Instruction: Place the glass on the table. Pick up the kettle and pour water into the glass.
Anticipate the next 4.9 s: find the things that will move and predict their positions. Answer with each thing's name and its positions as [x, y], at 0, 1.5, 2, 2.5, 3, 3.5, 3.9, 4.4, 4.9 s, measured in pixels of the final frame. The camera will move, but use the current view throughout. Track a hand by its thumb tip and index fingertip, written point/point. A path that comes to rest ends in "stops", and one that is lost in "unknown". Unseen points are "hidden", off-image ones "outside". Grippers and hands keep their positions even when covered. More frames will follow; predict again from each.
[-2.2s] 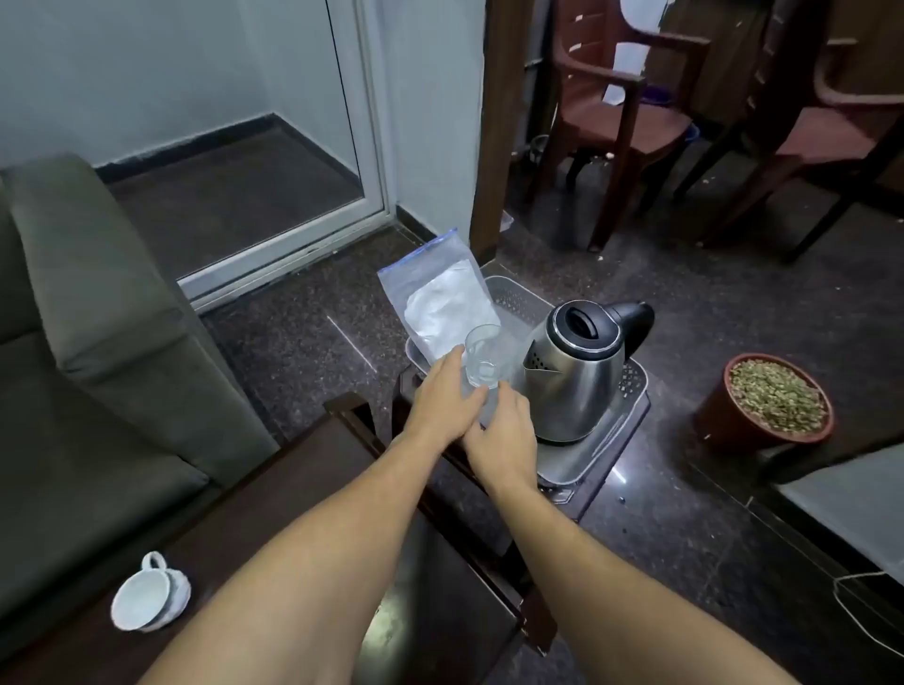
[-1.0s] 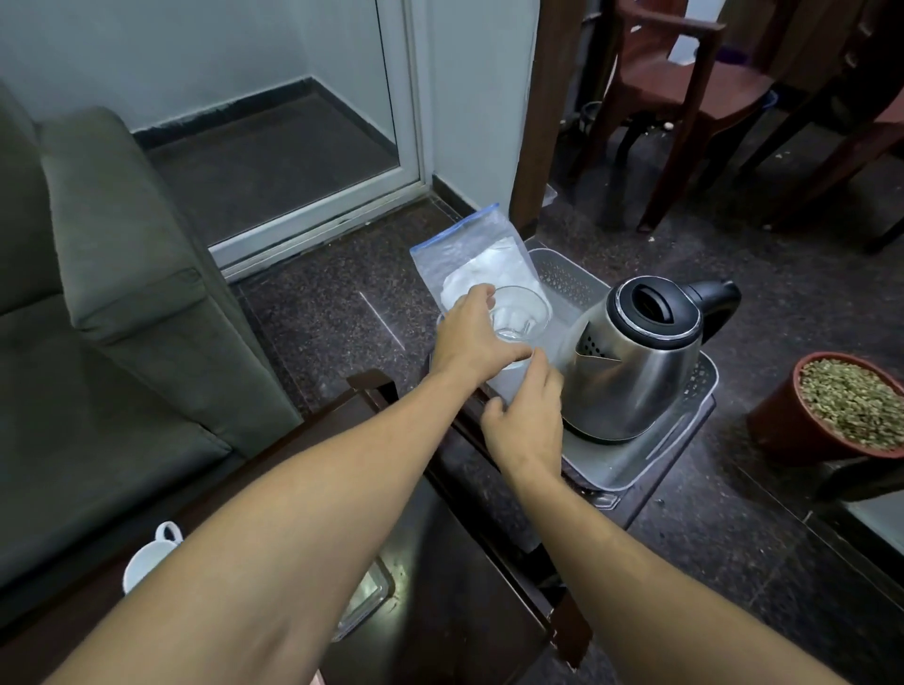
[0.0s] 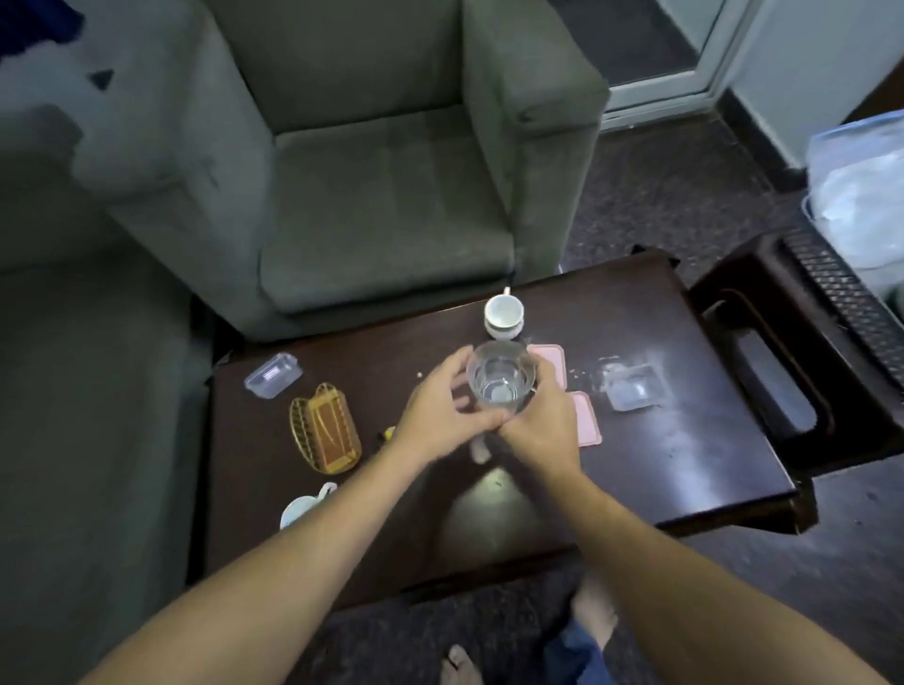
clear drinking glass: [500, 377] [472, 442] [468, 435] stops
left hand: [505, 419]/[470, 351] [448, 497]/[429, 447] [738, 354]/[741, 315] outside outside outside outside outside outside
right hand: [482, 406]/[508, 360] [464, 478]/[511, 414] [803, 367]/[783, 354] outside outside outside outside outside outside

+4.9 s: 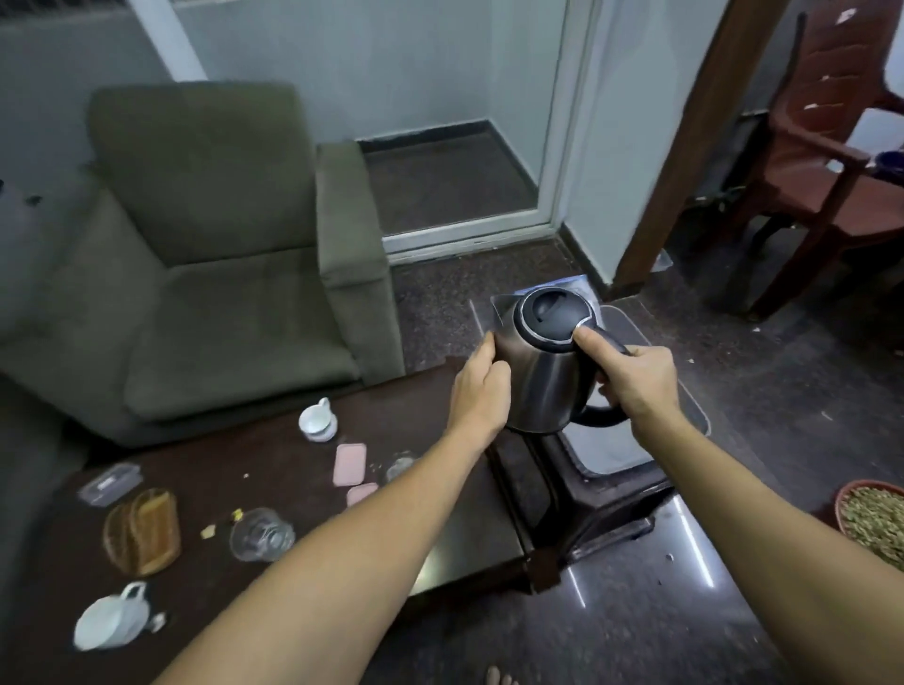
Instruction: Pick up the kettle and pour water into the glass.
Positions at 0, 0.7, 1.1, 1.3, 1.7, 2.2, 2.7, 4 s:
steel electric kettle: [547, 360] [372, 457] [347, 522] [352, 535] [360, 535] [367, 539] [375, 534] [380, 534]
left hand: [501, 370]/[496, 328] [264, 558]/[243, 474] [231, 632]/[225, 565] [233, 648]/[244, 574] [248, 630]/[265, 570] [254, 634]/[272, 580] [261, 630]/[278, 577] [265, 631]/[281, 579]
right hand: [576, 332]/[608, 377] [286, 482]/[349, 517] [223, 555]/[284, 569] [224, 556]/[298, 565] [219, 545]/[283, 566] [219, 537]/[274, 557] [211, 531]/[275, 532] [210, 536]/[282, 532]

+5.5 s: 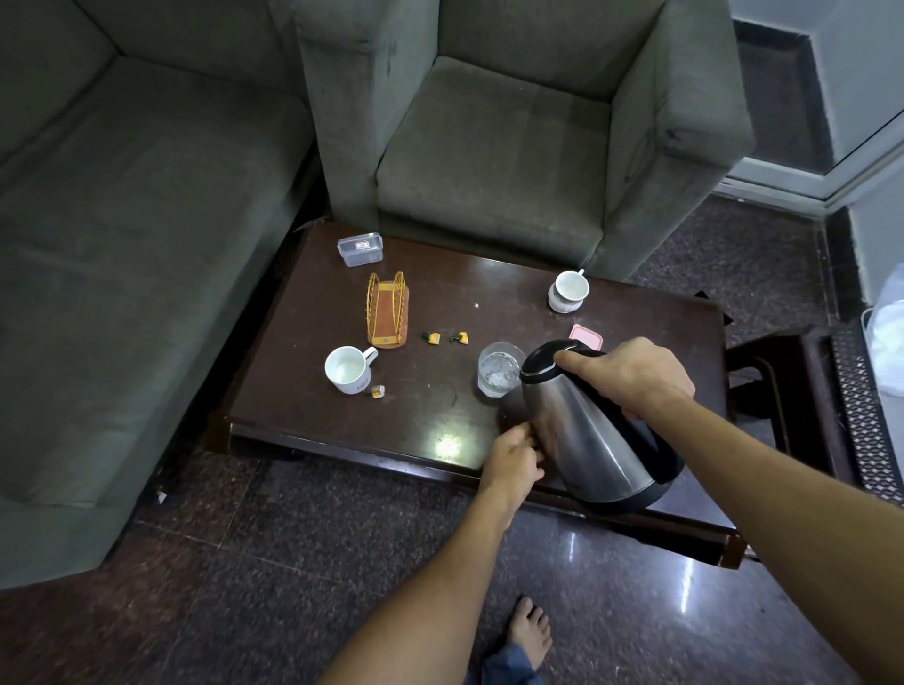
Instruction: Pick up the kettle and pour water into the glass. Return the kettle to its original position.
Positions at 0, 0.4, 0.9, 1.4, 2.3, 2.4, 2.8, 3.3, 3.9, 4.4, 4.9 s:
steel electric kettle: [588, 428] [587, 429] [587, 424] [585, 424] [617, 412] [633, 416] [773, 436] outside outside outside outside
left hand: [533, 453]/[553, 423] [532, 455]/[546, 425] [531, 453]/[546, 424] [529, 447]/[543, 419] [561, 412]/[581, 372] [579, 410]/[600, 368] [726, 415]/[760, 375] outside outside outside outside
right hand: [557, 350]/[602, 377] [556, 349]/[602, 379] [554, 347]/[601, 378] [555, 346]/[601, 378] [688, 397]/[708, 452] [713, 409]/[734, 469] outside outside outside outside outside

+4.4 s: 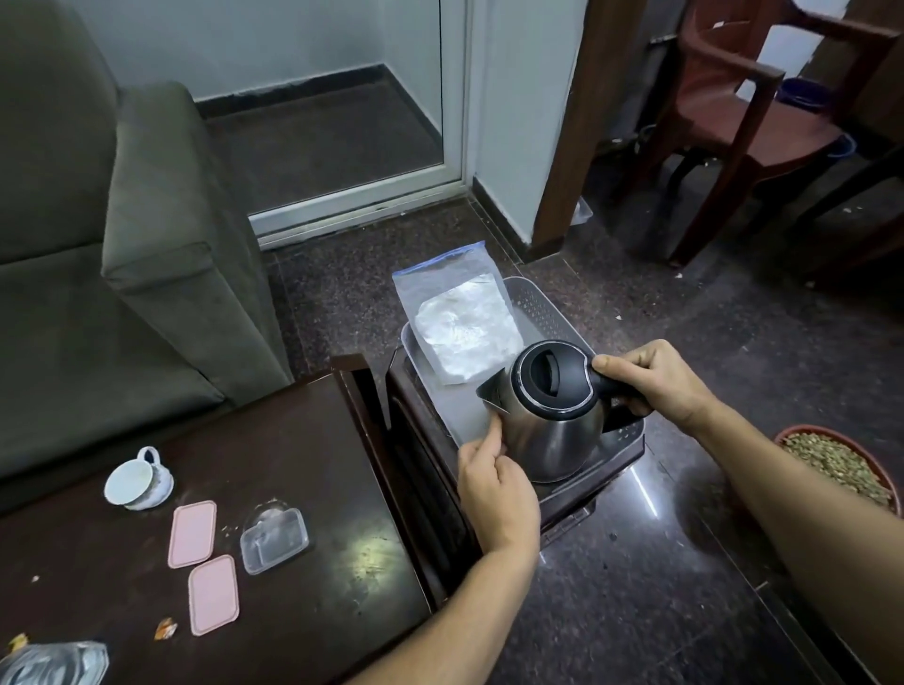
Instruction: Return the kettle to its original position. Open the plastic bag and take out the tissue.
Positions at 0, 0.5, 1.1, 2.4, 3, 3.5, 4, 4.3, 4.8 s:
steel electric kettle: [552, 411] [555, 405] [526, 419] stops
clear zip bag with blue seal: [458, 314] [458, 314] [458, 314] [452, 312] outside hidden hidden hidden hidden
white tissues: [466, 328] [466, 328] [466, 328] [453, 326] outside hidden hidden hidden hidden
left hand: [495, 465]/[496, 414] [492, 457]/[506, 406] [366, 326]/[380, 311] [394, 258]/[405, 259] unknown
right hand: [590, 364]/[625, 401] [595, 354]/[614, 396] [432, 282]/[437, 294] [403, 255]/[402, 259] unknown

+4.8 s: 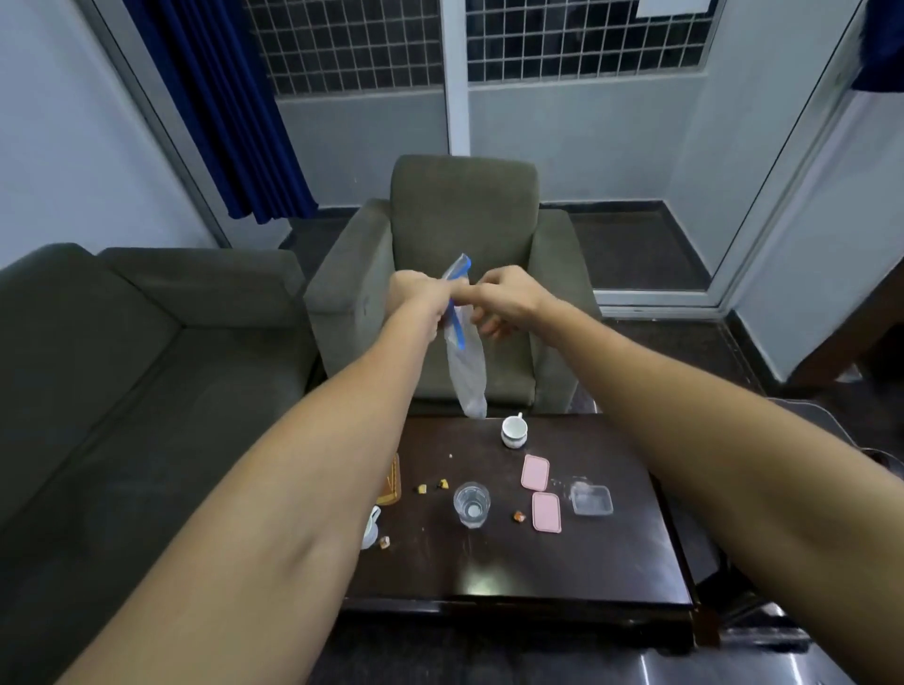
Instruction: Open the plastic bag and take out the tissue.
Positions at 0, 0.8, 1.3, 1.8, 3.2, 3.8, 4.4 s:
clear zip bag with blue seal: [465, 339] [490, 386] [471, 396] [408, 348] [481, 311] [476, 364] [549, 449]
white tissues: [468, 370] [484, 406] [467, 408] [390, 339] [467, 320] [551, 316] [602, 404]
left hand: [468, 286]/[449, 293] [471, 332]/[470, 340] [463, 322]/[471, 329] [480, 299]/[478, 312] [420, 301]/[438, 321] [425, 354]/[430, 369] [512, 421]/[512, 431]
right hand: [451, 296]/[470, 304] [516, 328]/[526, 323] [472, 368]/[492, 362] [479, 349]/[465, 345] [469, 296]/[478, 298] [561, 310]/[561, 301] [611, 408]/[603, 404]

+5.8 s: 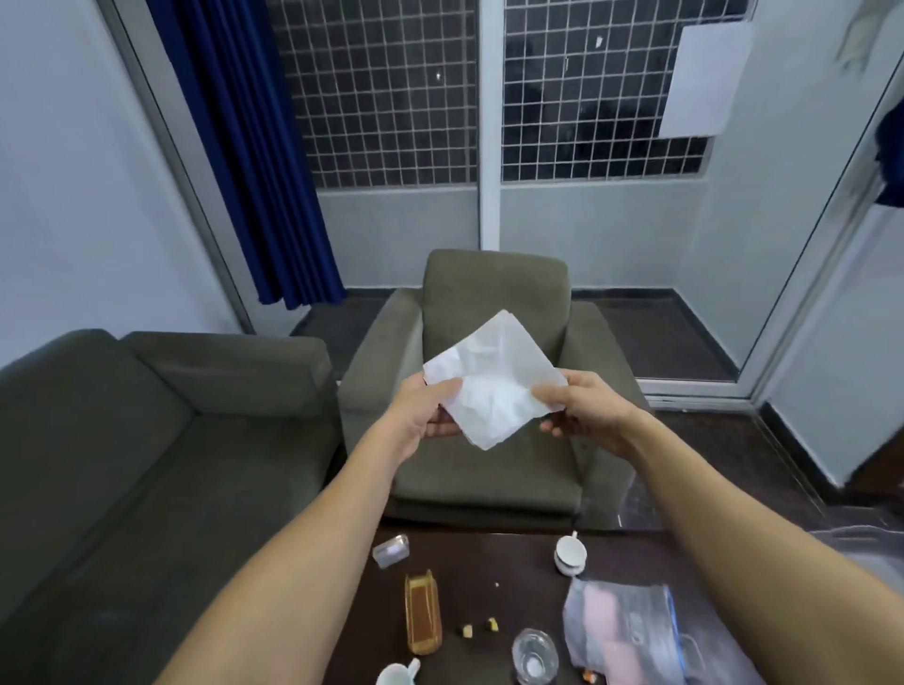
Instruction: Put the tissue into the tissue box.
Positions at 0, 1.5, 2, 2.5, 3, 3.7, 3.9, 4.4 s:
white tissues: [493, 380] [403, 513] [413, 586] [409, 587] [417, 602] [419, 602] [418, 602] [416, 595]
left hand: [460, 381]/[461, 374] [393, 490]/[400, 495] [404, 564]/[405, 570] [408, 561]/[401, 567] [412, 578]/[407, 579] [420, 561]/[403, 578] [419, 563]/[413, 576] [413, 577]/[406, 576]
right hand: [533, 393]/[522, 391] [392, 559]/[416, 552] [426, 649]/[428, 652] [408, 649]/[412, 653] [421, 654]/[424, 662] [416, 626]/[436, 630] [418, 628]/[432, 629] [407, 622]/[418, 617]

